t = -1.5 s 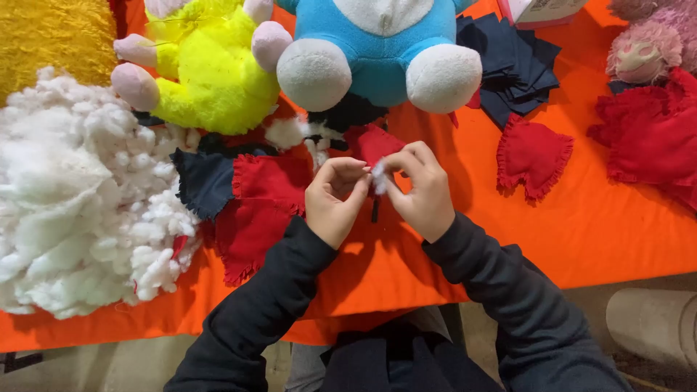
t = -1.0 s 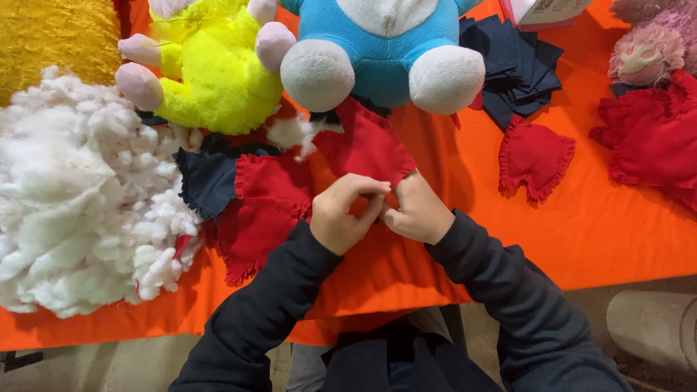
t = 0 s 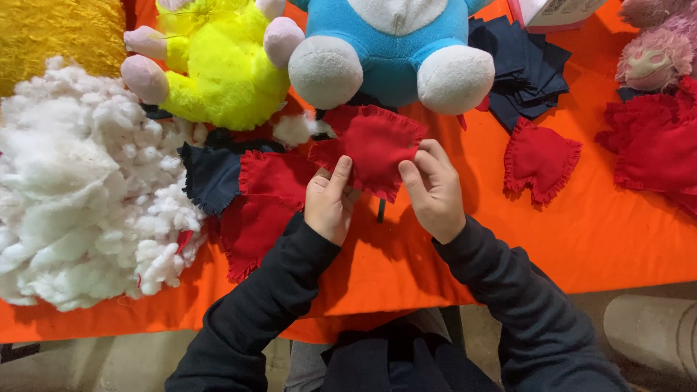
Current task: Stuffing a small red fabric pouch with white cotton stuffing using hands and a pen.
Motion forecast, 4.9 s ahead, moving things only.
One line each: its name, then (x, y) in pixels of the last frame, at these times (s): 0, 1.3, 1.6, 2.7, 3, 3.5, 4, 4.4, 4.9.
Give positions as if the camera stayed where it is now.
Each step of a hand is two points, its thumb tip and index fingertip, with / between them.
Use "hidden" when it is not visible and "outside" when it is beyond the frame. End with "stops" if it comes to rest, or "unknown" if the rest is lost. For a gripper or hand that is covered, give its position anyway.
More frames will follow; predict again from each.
red fabric pouch: (372, 147) (373, 152) (366, 150) (301, 132) (305, 133) (309, 132) (327, 133) (339, 136) (330, 135)
dark pen: (381, 209) (381, 209) (381, 209) (410, 167) (414, 178) (431, 174) (422, 168) (413, 164) (430, 157)
left hand: (348, 162)/(352, 168) (355, 166)/(357, 166) (344, 175)/(341, 174) (289, 142)/(301, 131) (295, 143)/(308, 136) (294, 143)/(305, 136) (312, 141)/(321, 133) (340, 160)/(337, 155) (334, 157)/(332, 153)
right hand: (405, 163)/(396, 173) (386, 199)/(369, 188) (394, 198)/(368, 178) (389, 190)/(378, 195) (405, 204)/(383, 199) (422, 207)/(437, 196) (444, 166)/(458, 168) (435, 162)/(447, 164) (468, 147)/(482, 147)

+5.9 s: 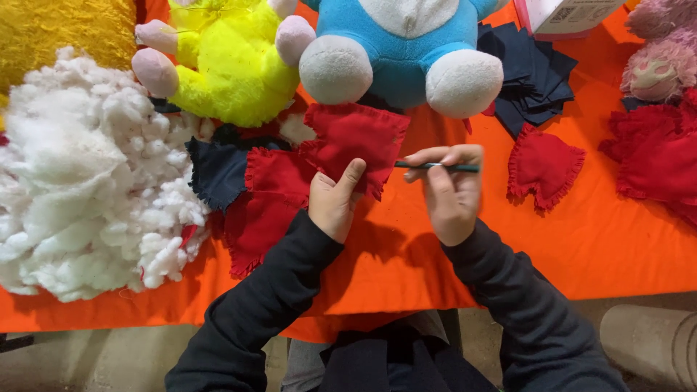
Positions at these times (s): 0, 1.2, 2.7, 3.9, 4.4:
red fabric pouch: (355, 143) (370, 145) (388, 176) (402, 165) (415, 165)
dark pen: (425, 166) (440, 156) (347, 163) stops
left hand: (354, 168)/(348, 165) (337, 164)/(335, 162) (372, 173)/(363, 166) (408, 204)/(399, 187) (400, 187)/(402, 184)
right hand: (437, 162)/(450, 163) (448, 154)/(460, 151) (409, 165)/(417, 129) (433, 158)/(427, 154) (446, 156)/(439, 149)

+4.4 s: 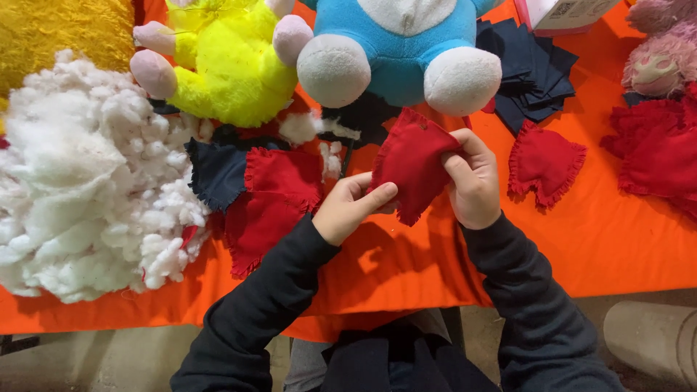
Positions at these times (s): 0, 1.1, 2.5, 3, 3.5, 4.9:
red fabric pouch: (414, 163) (388, 149) (392, 145) (380, 143) (384, 140) (394, 149)
left hand: (399, 186)/(402, 183) (404, 189)/(390, 183) (397, 180)/(386, 169) (382, 178)/(374, 182) (403, 188)/(392, 182) (389, 181)/(386, 176)
right hand: (445, 153)/(438, 146) (396, 175)/(391, 165) (396, 171)/(398, 154) (394, 175)/(390, 163) (398, 170)/(395, 152) (397, 175)/(394, 161)

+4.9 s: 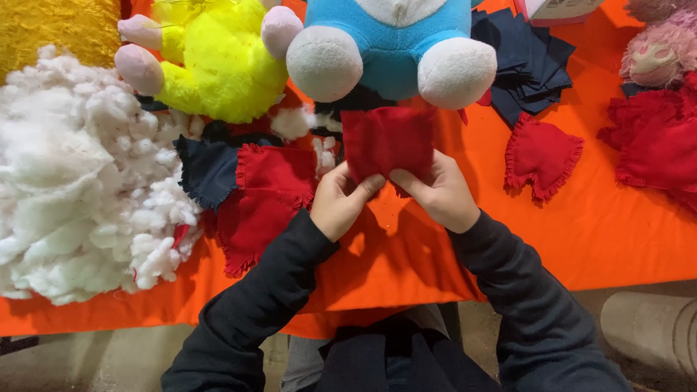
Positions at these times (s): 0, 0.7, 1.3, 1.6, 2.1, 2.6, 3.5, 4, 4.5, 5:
red fabric pouch: (388, 144) (367, 148) (368, 147) (366, 145) (380, 152) (398, 152) stops
white cotton wad: (292, 122) (292, 122) (292, 122) (292, 122) (292, 122) (297, 121) (376, 168) (396, 164) (425, 128) (391, 161)
left hand: (384, 176)/(381, 171) (386, 172)/(377, 164) (397, 177)/(385, 175) (394, 177)/(388, 177) (398, 188)/(389, 186) (307, 139)/(288, 113) (377, 170)/(381, 149) (390, 183)/(376, 182) (366, 155)/(363, 142) (377, 169)/(380, 162)
right hand: (392, 171)/(389, 156) (382, 174)/(376, 161) (385, 175)/(382, 164) (385, 171)/(382, 159) (393, 157)/(394, 157) (417, 147)/(432, 128) (389, 177)/(382, 149) (411, 153)/(407, 145) (442, 132)/(442, 106) (408, 152)/(399, 150)

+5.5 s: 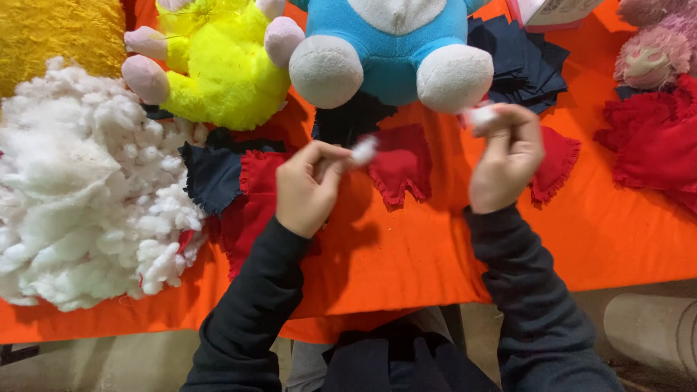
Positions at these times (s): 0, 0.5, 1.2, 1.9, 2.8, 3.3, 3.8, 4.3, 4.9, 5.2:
white cotton wad: (480, 117) (383, 174) (381, 167) (383, 167) (387, 172) (389, 164) (387, 169) (384, 169) (390, 168) (401, 161)
twisted cotton strand: (363, 151) (301, 148) stops
left hand: (342, 159)/(350, 154) (386, 180)/(372, 149) (387, 177)/(380, 169) (379, 173)/(377, 167) (376, 174)/(376, 168) (377, 172)/(371, 159) (387, 179)/(385, 167) (381, 171)/(377, 160) (380, 176)/(381, 171) (382, 178)/(382, 169)
right hand: (500, 112)/(490, 110) (394, 172)/(402, 164) (387, 174)/(387, 162) (397, 168)/(395, 162) (384, 173)/(381, 167) (403, 157)/(404, 149) (390, 174)/(392, 158) (386, 177)/(389, 158) (404, 166)/(402, 156) (422, 150)/(431, 142)

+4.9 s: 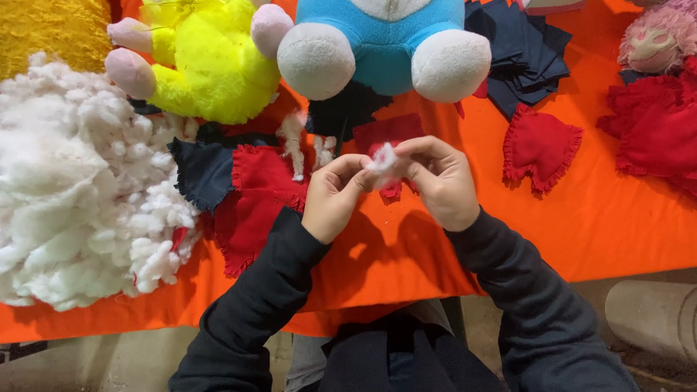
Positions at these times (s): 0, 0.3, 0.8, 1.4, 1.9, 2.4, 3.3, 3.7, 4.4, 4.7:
white cotton wad: (384, 161) (396, 154) (385, 163) (381, 161) (416, 133) (380, 167) (388, 158) (400, 157) (404, 155) (390, 158)
left hand: (376, 169)/(376, 164) (378, 171)/(377, 162) (383, 174)/(381, 155) (372, 164)/(371, 156) (361, 155)/(360, 151) (376, 171)/(375, 167) (378, 169)/(378, 163) (379, 169)/(381, 164) (373, 167)/(372, 161) (375, 166)/(369, 153)
right hand: (400, 159)/(398, 148) (418, 142)/(427, 134) (388, 165)/(388, 147) (396, 154)/(398, 149) (429, 132)/(428, 122) (395, 164)/(389, 158) (389, 167)/(397, 146) (412, 163)/(405, 148) (402, 164)/(402, 146) (390, 167)/(395, 153)

